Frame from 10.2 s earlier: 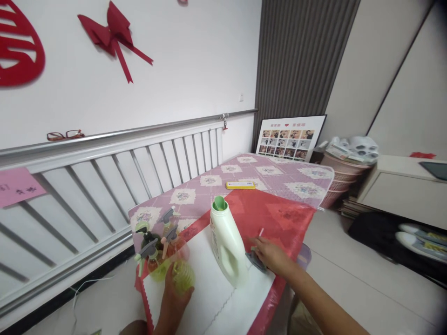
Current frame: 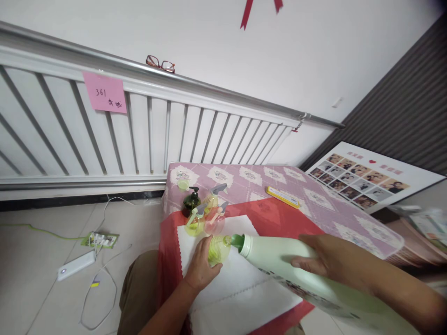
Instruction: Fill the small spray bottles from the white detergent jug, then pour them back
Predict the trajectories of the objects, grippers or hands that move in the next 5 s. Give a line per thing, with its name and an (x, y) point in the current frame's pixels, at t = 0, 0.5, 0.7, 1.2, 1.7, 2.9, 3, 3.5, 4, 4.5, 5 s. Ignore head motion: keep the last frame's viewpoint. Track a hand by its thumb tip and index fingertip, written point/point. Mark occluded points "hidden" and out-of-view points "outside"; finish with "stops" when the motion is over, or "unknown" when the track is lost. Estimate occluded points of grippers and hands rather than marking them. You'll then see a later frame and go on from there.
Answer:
white detergent jug: hidden hidden (310, 278) (311, 277) (312, 278) (312, 278) (312, 278) (311, 278) (279, 241) (262, 221) (260, 223)

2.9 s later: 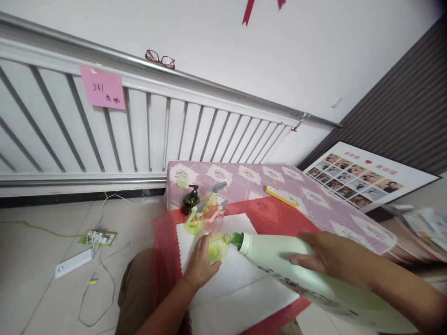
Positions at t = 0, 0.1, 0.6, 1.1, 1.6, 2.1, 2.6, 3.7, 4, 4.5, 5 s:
white detergent jug: (311, 275) (311, 275) (310, 275) (279, 239) (261, 220) stops
yellow-green ribbed spray bottle: (217, 249) (217, 249) (217, 249) (217, 248) (215, 248) (214, 249) (217, 251) (223, 257) stops
grey trigger spray head: hidden hidden hidden hidden (293, 275) (293, 275) (280, 272) (278, 230) (236, 231) (230, 242) (227, 248)

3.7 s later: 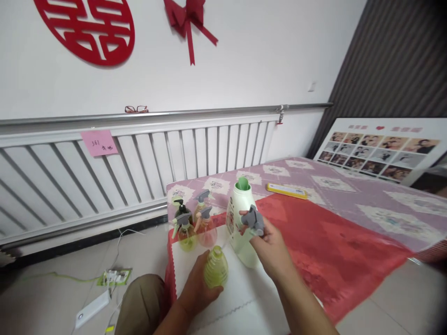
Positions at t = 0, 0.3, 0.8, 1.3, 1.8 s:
grey trigger spray head: (253, 221) (219, 234) (218, 249) (215, 255) (211, 257)
right hand: (242, 229)/(240, 215) (218, 236)/(215, 233) (219, 249)/(216, 246) (219, 259)/(217, 254) (214, 261)/(216, 255)

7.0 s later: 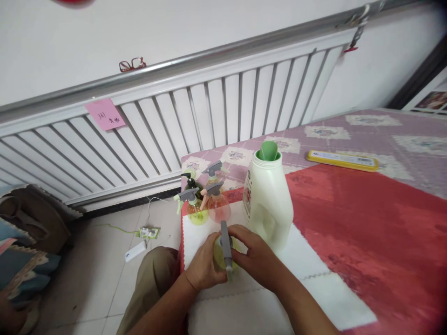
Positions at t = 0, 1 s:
grey trigger spray head: (226, 245) (221, 238)
right hand: (228, 249)/(221, 238) (222, 255)/(224, 235)

